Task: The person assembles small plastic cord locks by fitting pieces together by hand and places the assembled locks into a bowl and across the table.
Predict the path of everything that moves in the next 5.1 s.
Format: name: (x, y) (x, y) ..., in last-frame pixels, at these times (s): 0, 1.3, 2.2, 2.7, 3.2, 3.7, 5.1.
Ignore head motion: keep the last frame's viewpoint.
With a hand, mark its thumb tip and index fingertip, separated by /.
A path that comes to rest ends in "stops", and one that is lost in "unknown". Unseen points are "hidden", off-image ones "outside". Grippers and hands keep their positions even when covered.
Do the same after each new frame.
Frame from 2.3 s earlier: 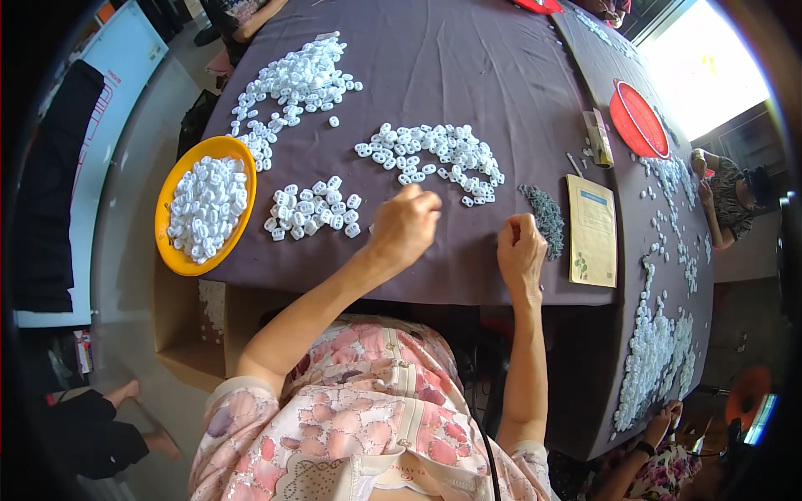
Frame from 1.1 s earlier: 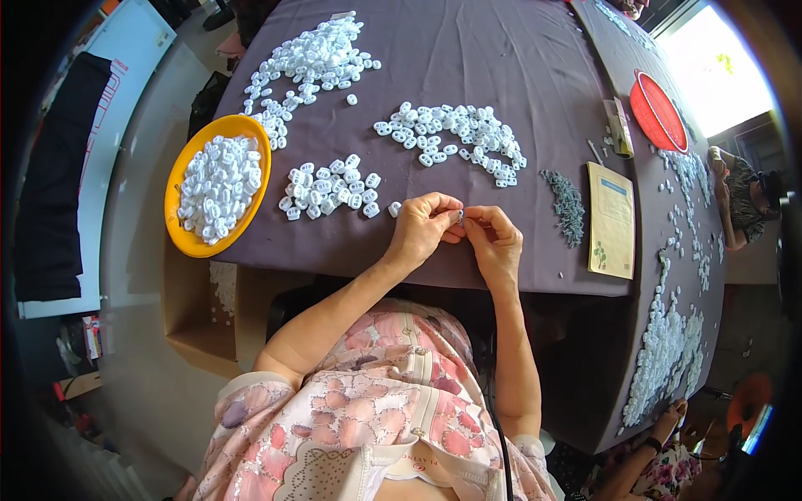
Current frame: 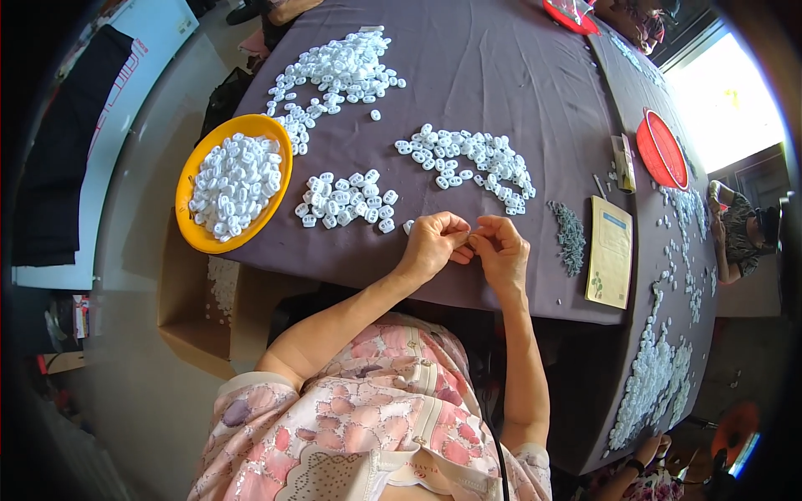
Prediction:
white cord lock housing: hidden (481, 218) (471, 222) (474, 224) (474, 227) (475, 229) (472, 237)
left hand: (468, 230)/(469, 230) (461, 221)/(461, 217) (467, 224)/(466, 217) (467, 223)/(469, 216) (469, 225)/(471, 218) (470, 223)/(472, 221) (466, 227)/(466, 228)
right hand: (475, 235)/(481, 220) (483, 219)/(483, 212) (474, 230)/(474, 219) (472, 235)/(476, 218) (474, 232)/(477, 218) (468, 239)/(473, 220) (466, 242)/(470, 227)

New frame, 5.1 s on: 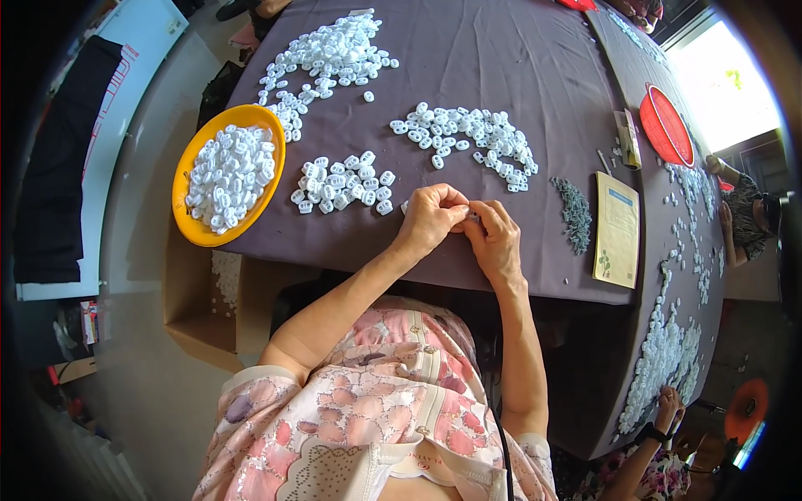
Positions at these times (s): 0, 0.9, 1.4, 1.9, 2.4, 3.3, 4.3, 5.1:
white cord lock housing: (474, 215) (471, 214) (456, 216) (420, 212) (401, 197) hidden hidden hidden
bunch of assembled white cord locks: (342, 183) (342, 183) (342, 183) (342, 183) (342, 185) hidden (232, 165) hidden
left hand: (467, 205)/(467, 206) (465, 203)/(467, 206) (414, 254)/(419, 252) (383, 241)/(387, 238) (340, 226)/(340, 217) (346, 152)/(342, 143) (203, 157)/(209, 146) (330, 169)/(335, 150)
right hand: (467, 220)/(471, 205) (467, 223)/(472, 201) (456, 223)/(460, 207) (419, 221)/(422, 200) (398, 214)/(399, 176) (351, 165)/(345, 153) (225, 176)/(213, 155) (371, 196)/(365, 150)

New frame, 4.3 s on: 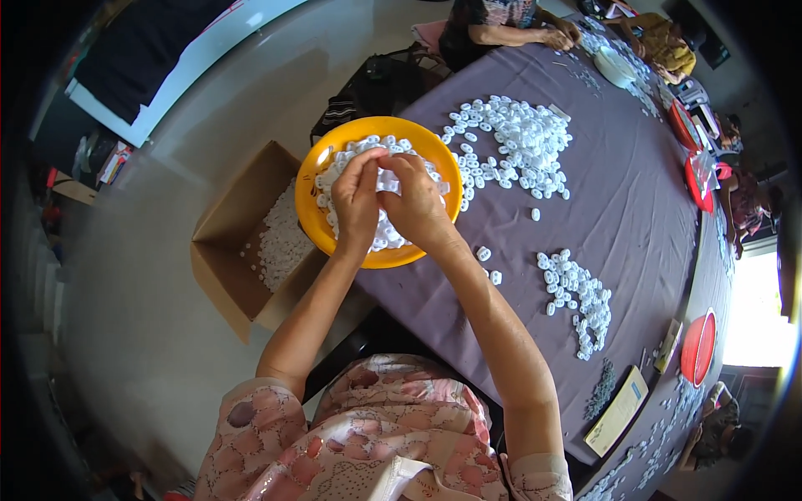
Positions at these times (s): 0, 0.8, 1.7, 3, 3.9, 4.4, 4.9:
left hand: (373, 160)/(385, 151) (477, 262)/(492, 251) (495, 272)/(511, 261) (509, 263)/(517, 254) (557, 307)/(570, 303) (551, 296)/(560, 298) (555, 296)/(567, 298)
right hand: (380, 193)/(381, 162) (487, 300)/(507, 260) (503, 264)/(505, 253) (517, 299)/(518, 291) (526, 346)/(554, 322) (576, 371)/(585, 366) (602, 362)/(604, 361)

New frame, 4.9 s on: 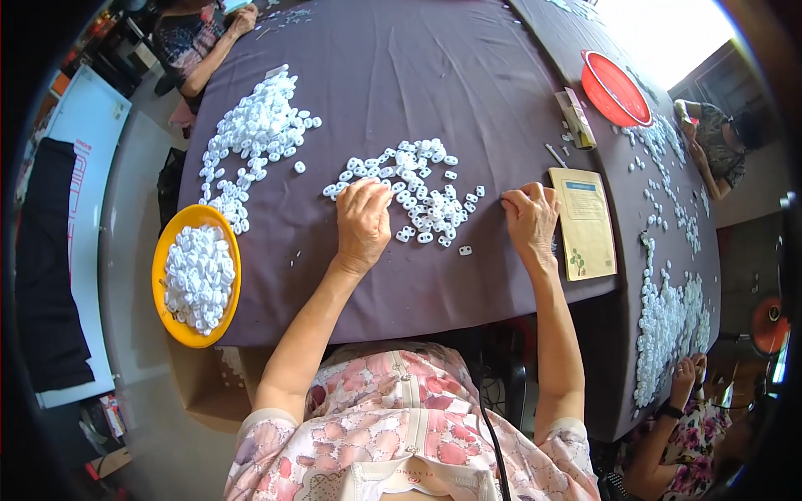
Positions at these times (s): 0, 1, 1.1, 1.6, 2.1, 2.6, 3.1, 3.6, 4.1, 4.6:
small white cord lock insert: hidden hidden hidden (415, 255) (402, 260) (399, 259) (400, 262) (409, 264) hidden hidden
left hand: (383, 202)/(392, 193) (406, 237)/(405, 228) (404, 238)/(404, 229) (408, 249)/(412, 246) (399, 258)/(403, 259) (396, 258)/(401, 257) (398, 261)/(403, 261) (404, 263)/(410, 262) (390, 256)/(398, 258) (381, 250)/(388, 252)
right hand: (509, 201)/(509, 197) (489, 235)/(491, 229) (488, 237)/(487, 232) (427, 255)/(424, 252) (411, 255)/(407, 254) (410, 265)/(408, 257) (409, 267)/(408, 258) (413, 267)/(413, 257) (399, 259)/(399, 249) (396, 252)/(392, 239)

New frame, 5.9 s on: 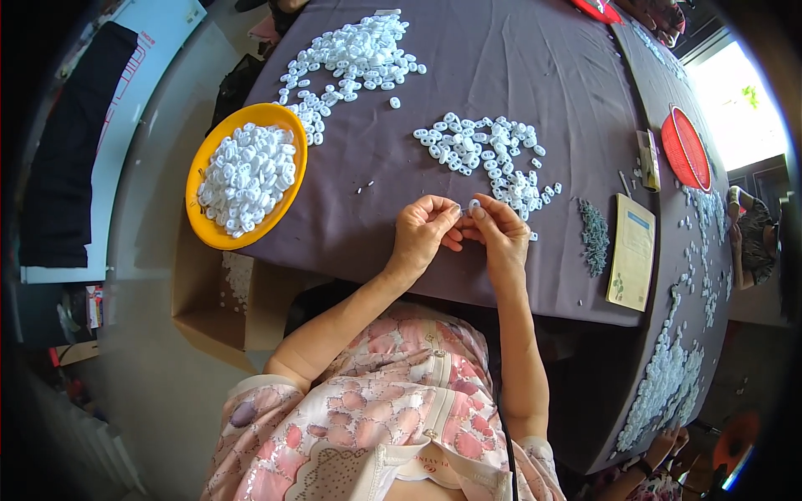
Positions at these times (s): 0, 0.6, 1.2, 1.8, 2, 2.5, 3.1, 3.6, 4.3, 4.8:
white cord lock housing: (474, 205) (466, 206) (471, 207) (480, 212) (482, 221) (480, 228) (477, 230) stops
left hand: (455, 207)/(458, 212) (458, 206)/(461, 212) (466, 210)/(471, 209) (474, 210)/(479, 214) (474, 213)/(479, 219) (473, 216)/(477, 223) (470, 218)/(474, 226) stops
right hand: (478, 209)/(475, 196) (470, 211)/(469, 199) (477, 213)/(475, 199) (480, 223)/(479, 202) (477, 227)/(477, 206) (474, 233)/(475, 214) stops

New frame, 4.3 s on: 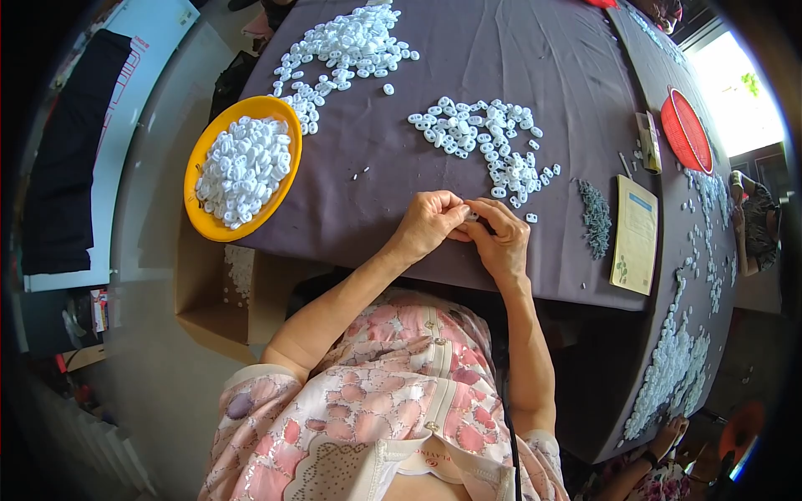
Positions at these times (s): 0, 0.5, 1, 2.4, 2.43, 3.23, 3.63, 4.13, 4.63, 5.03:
white cord lock housing: (471, 217) (471, 213) (471, 219) (411, 202) stops
small white cord lock insert: hidden hidden hidden hidden hidden (482, 212) (482, 210) (512, 221) (532, 225) hidden
left hand: (466, 205)/(471, 213) (467, 205)/(472, 213) (466, 207)/(470, 216) (488, 207)/(483, 203) (488, 207)/(482, 203) (481, 209)/(481, 206) (478, 211)/(481, 206) (513, 220)/(514, 218) (533, 229)/(532, 233) (528, 221)/(523, 228)
right hand: (471, 222)/(471, 203) (471, 218)/(472, 202) (468, 226)/(471, 206) (584, 225)/(586, 226) (583, 224)/(584, 225) (584, 229)/(583, 212) (575, 229)/(577, 225) (540, 235)/(541, 232) (534, 235)/(536, 230) (555, 231)/(557, 227)

